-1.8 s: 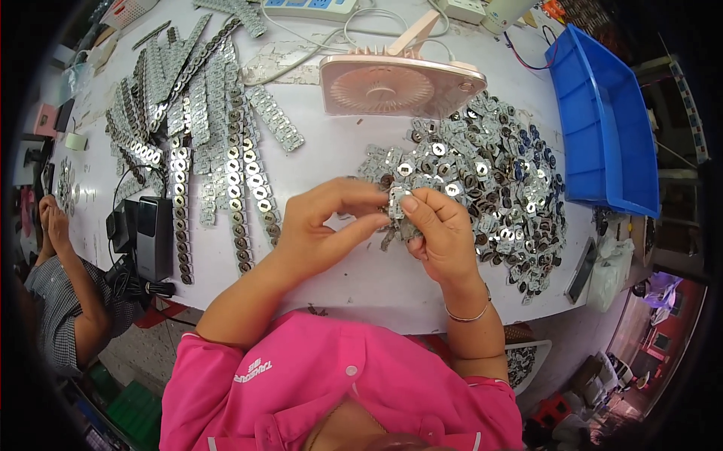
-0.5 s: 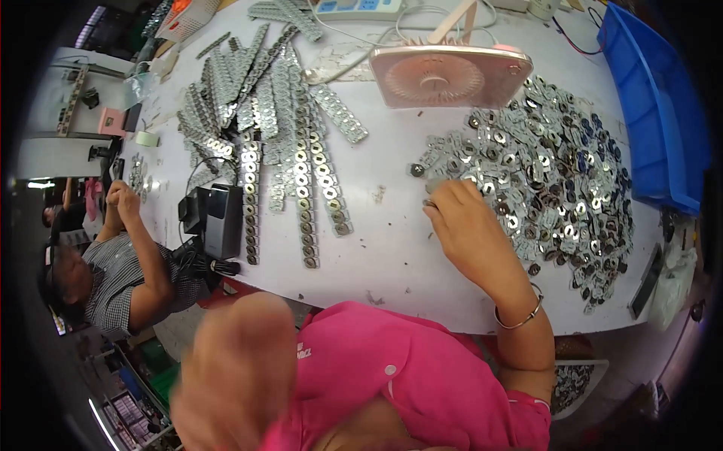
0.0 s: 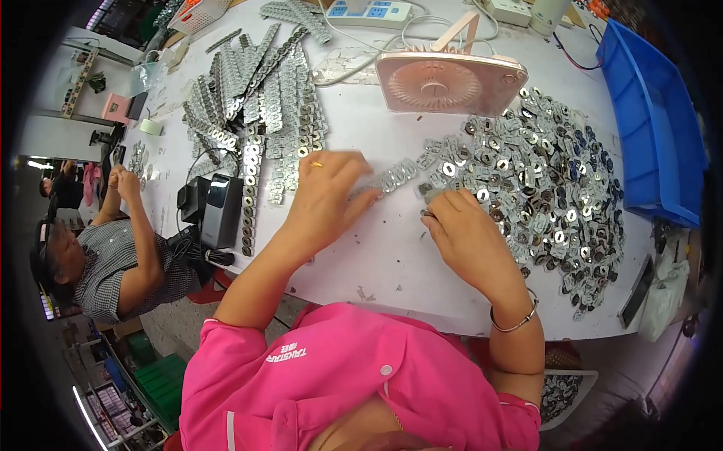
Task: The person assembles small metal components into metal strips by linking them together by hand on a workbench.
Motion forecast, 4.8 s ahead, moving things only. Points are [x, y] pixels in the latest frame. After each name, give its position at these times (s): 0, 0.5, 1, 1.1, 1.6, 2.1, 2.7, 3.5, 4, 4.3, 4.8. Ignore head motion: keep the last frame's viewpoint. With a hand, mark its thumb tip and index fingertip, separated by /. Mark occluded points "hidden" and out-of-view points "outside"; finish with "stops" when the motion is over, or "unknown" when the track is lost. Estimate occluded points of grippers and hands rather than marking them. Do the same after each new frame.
short strip of linked metal components: [386, 182] [424, 187] [406, 210] [406, 213] [430, 193] [438, 191] [471, 184] [434, 197] [411, 206] [409, 205] [416, 188]
left hand: [378, 196]/[366, 176] [413, 199]/[416, 181] [402, 218]/[408, 208] [401, 221]/[407, 212] [414, 204]/[422, 187] [421, 196]/[426, 186] [470, 200]/[464, 158] [425, 206]/[430, 188] [416, 217]/[417, 201] [411, 213]/[418, 199] [419, 198]/[424, 181]
right hand: [430, 224]/[437, 218] [453, 192]/[454, 191] [443, 217]/[441, 219] [437, 225]/[440, 229] [450, 194]/[451, 208] [456, 192]/[456, 207] [497, 186]/[492, 197] [471, 203]/[471, 211] [451, 213]/[446, 221] [440, 208]/[430, 213] [456, 193]/[452, 201]

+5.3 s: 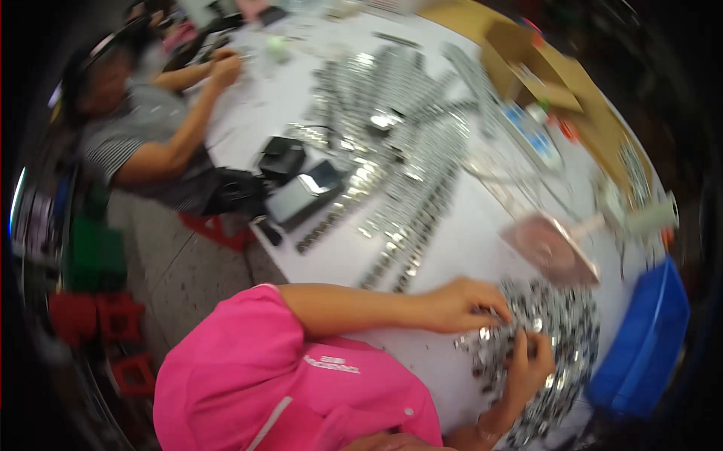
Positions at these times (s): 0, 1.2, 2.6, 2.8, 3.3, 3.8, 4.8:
short strip of linked metal components: [500, 320] [499, 323] [501, 333] [495, 320] [479, 305] [486, 319] [504, 318]
left hand: [492, 325]/[505, 318] [491, 326]/[497, 319] [497, 327]/[500, 324] [492, 315]/[500, 310] [479, 311]/[493, 306] [485, 319]/[498, 313] [494, 328]/[509, 306]
right hand: [522, 335]/[522, 341] [512, 336]/[512, 332] [512, 330]/[508, 332] [507, 325]/[503, 337] [503, 325]/[494, 327] [505, 321]/[499, 328] [509, 333]/[505, 341]

